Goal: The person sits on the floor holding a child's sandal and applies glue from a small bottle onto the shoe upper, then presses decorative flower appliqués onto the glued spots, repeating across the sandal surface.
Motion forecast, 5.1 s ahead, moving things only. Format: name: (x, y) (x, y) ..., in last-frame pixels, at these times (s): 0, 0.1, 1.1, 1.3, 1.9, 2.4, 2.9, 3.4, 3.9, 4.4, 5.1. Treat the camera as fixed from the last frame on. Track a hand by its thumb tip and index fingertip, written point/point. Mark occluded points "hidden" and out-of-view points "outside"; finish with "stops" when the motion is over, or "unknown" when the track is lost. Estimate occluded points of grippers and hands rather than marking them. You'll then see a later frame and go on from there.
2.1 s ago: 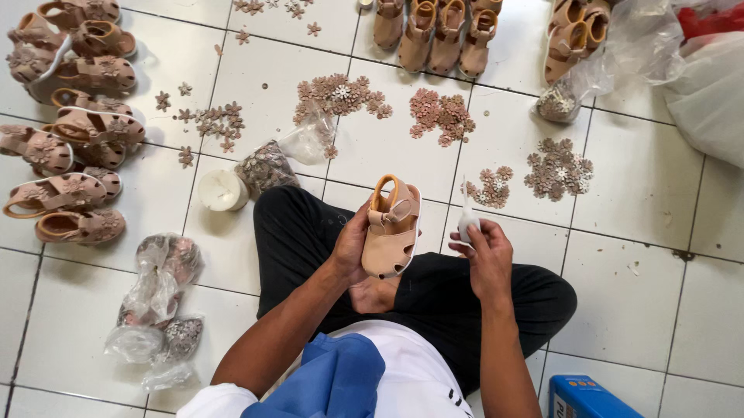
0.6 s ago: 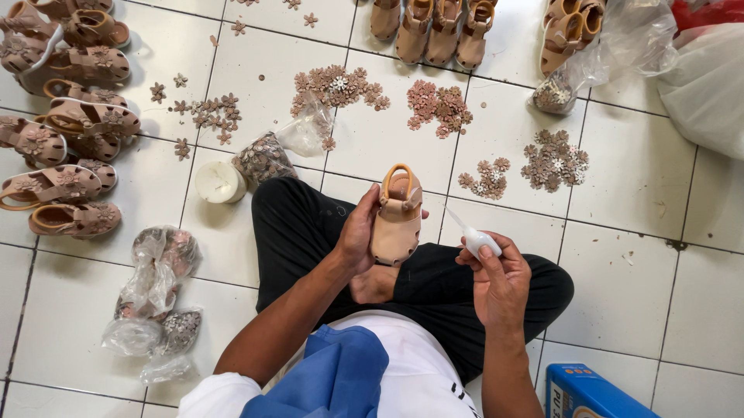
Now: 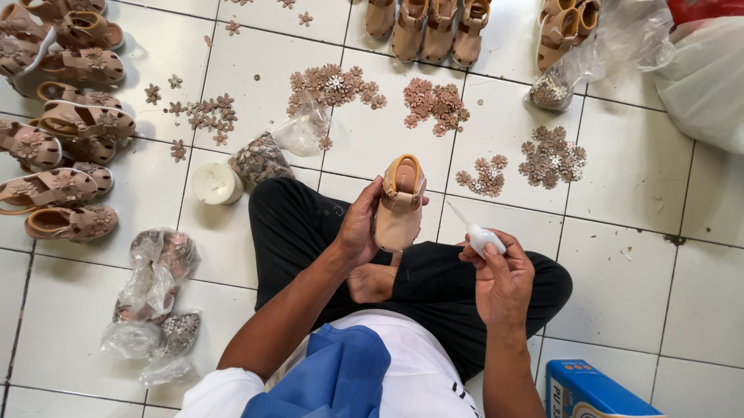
beige child's sandal: (399, 206) (400, 206) (410, 187) stops
small white glue bottle: (484, 239) (483, 239) (491, 246) (481, 249) (468, 244) stops
left hand: (378, 178)/(415, 181) (378, 177)/(416, 181) (382, 165)/(423, 169) (385, 163)/(424, 167) (386, 165)/(425, 167) (386, 165)/(426, 169) stops
right hand: (489, 245)/(484, 232) (489, 246)/(484, 232) (490, 252)/(496, 238) (479, 254)/(490, 241) (465, 250)/(478, 238) stops

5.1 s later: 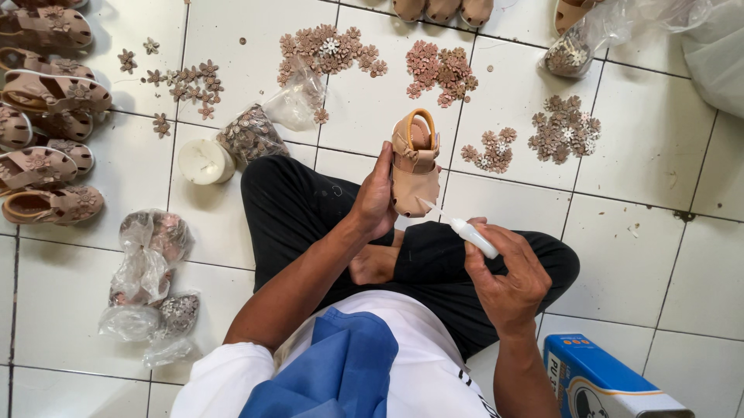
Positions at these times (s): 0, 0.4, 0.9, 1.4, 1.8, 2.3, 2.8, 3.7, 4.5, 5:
beige child's sandal: (415, 165) (413, 164) (415, 165) (390, 164) (365, 171) (367, 172) (367, 172) (407, 169) (413, 173) (412, 175)
small white glue bottle: (473, 237) (476, 236) (479, 235) (473, 174) (443, 130) (437, 128) stops
beige flower appliqué: hidden hidden hidden hidden hidden hidden hidden (439, 211) (416, 207) (417, 208)
left hand: (386, 146)/(429, 151) (384, 145)/(428, 151) (386, 146)/(429, 151) (361, 142)/(405, 148) (335, 153)/(376, 153) (340, 152)/(380, 155) (337, 153)/(379, 153) (378, 147)/(421, 153) (381, 153)/(426, 158) (379, 155)/(416, 159)
right hand: (470, 238)/(482, 227) (470, 239)/(482, 226) (474, 237)/(486, 224) (463, 179)/(466, 171) (430, 133)/(440, 127) (467, 150)/(473, 141) (462, 155)/(468, 152) (449, 215)/(446, 207) (425, 210)/(428, 212) (423, 207)/(428, 212)

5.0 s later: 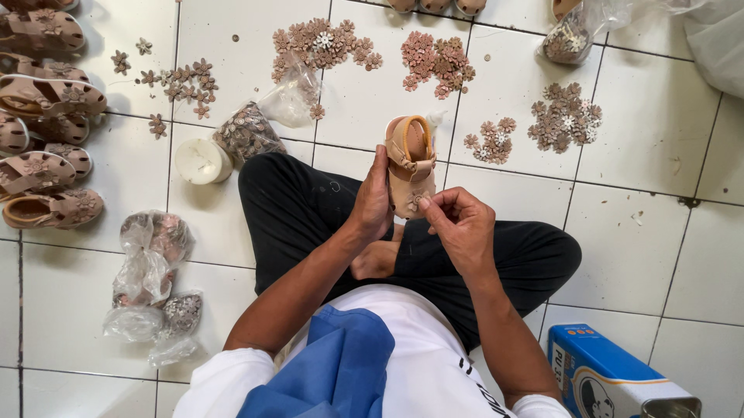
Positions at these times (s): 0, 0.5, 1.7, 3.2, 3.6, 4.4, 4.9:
beige child's sandal: (410, 168) (414, 175) (423, 205) (400, 173) (429, 190) (369, 180) (373, 168)
beige flower appliqué: (416, 202) (413, 208) (405, 233) (397, 199) (420, 217) (367, 207) (370, 197)
left hand: (377, 149)/(414, 152) (383, 153)/(422, 159) (410, 170)/(431, 188) (381, 145)/(417, 163) (412, 162)/(432, 163) (348, 152)/(386, 165) (348, 141)/(391, 152)
right hand: (422, 201)/(427, 206) (426, 202)/(431, 215) (409, 235)/(410, 236) (456, 203)/(459, 179) (433, 199)/(445, 179) (476, 143)/(478, 139) (428, 118)/(440, 116)

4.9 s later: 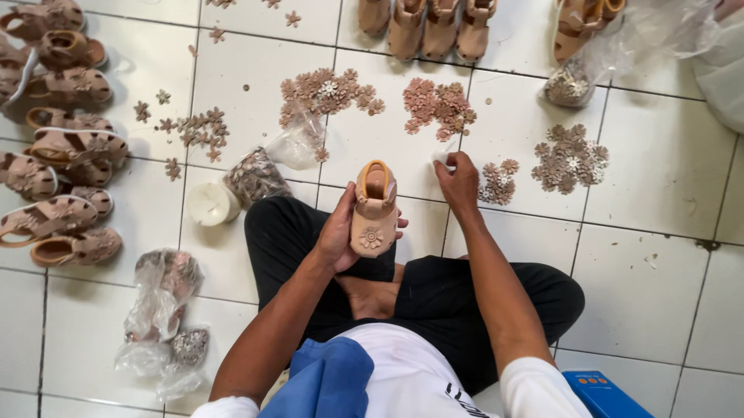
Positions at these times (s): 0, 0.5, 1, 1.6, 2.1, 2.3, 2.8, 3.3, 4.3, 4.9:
beige child's sandal: (374, 210) (389, 222) (405, 230) (408, 233) (409, 235) (409, 235) (417, 235) (415, 238) (414, 242) (370, 237)
small white glue bottle: (442, 160) (486, 238) (454, 272) (449, 272) (451, 272) (453, 274) (465, 287) (461, 279) (467, 276) (443, 177)
beige flower appliqué: (371, 238) (373, 248) (385, 255) (387, 257) (389, 259) (389, 260) (396, 261) (394, 264) (390, 266) (349, 262)
left hand: (350, 184)/(392, 194) (367, 199)/(409, 209) (385, 209)/(424, 216) (389, 213)/(426, 219) (389, 215)/(428, 222) (390, 215)/(428, 221) (396, 216)/(431, 220) (392, 216)/(433, 225) (392, 218)/(431, 227) (354, 221)/(384, 227)
right hand: (432, 156)/(444, 154) (495, 239)/(492, 225) (476, 261)/(485, 251) (471, 262)/(481, 251) (472, 264)/(482, 255) (475, 265)/(484, 256) (488, 275)/(498, 268) (481, 271)/(492, 260) (482, 271)/(494, 262) (435, 177)/(443, 170)

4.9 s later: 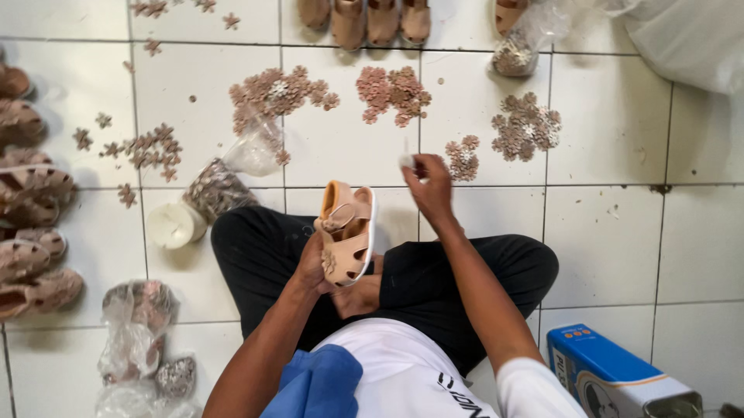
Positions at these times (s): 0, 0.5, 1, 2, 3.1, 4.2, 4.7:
beige child's sandal: (346, 233) (339, 236) (352, 234) (384, 234) (389, 241) (381, 285) (381, 287)
small white glue bottle: (408, 163) (390, 146) stops
beige flower appliqué: (329, 261) (320, 263) (335, 261) (367, 261) (375, 270) (364, 290) (364, 293)
beige flower appliqué: hidden hidden hidden (403, 227) (398, 226) (408, 275) (410, 285)
left hand: (327, 219)/(359, 220) (325, 222)/(354, 225) (338, 218)/(364, 221) (362, 214)/(395, 216) (372, 219)/(396, 212) (391, 243)/(404, 265) (398, 244)/(412, 270)
right hand: (401, 164)/(408, 155) (424, 142)/(430, 132) (453, 143)/(457, 144) (412, 231)/(411, 227) (402, 227)/(407, 233) (409, 284)/(413, 272) (415, 297)/(412, 284)

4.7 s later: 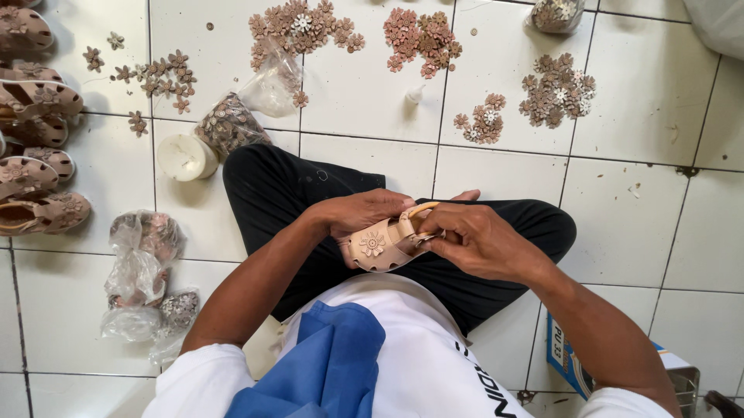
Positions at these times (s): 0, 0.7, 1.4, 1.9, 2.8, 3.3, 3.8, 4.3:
beige child's sandal: (391, 238) (383, 230) (355, 161) (374, 160) (372, 152) stops
small white glue bottle: (413, 96) (413, 96) (419, 106) (436, 152) (477, 215) (460, 210) stops
beige flower appliqué: (372, 244) (361, 238) (348, 188) (384, 189) (409, 171) stops
beige flower appliqué: (421, 238) (394, 187) (371, 143) (393, 151) (382, 116) stops
left hand: (412, 197)/(423, 225) (396, 193)/(405, 227) (330, 134)/(373, 140) (344, 157)/(375, 136) (361, 178)/(358, 127) (362, 179)/(359, 131) stops
right hand: (425, 249)/(423, 236) (413, 235)/(412, 227) (406, 112)/(427, 90) (443, 156)/(440, 148) (486, 218)/(493, 205) (466, 211)/(477, 201) stops

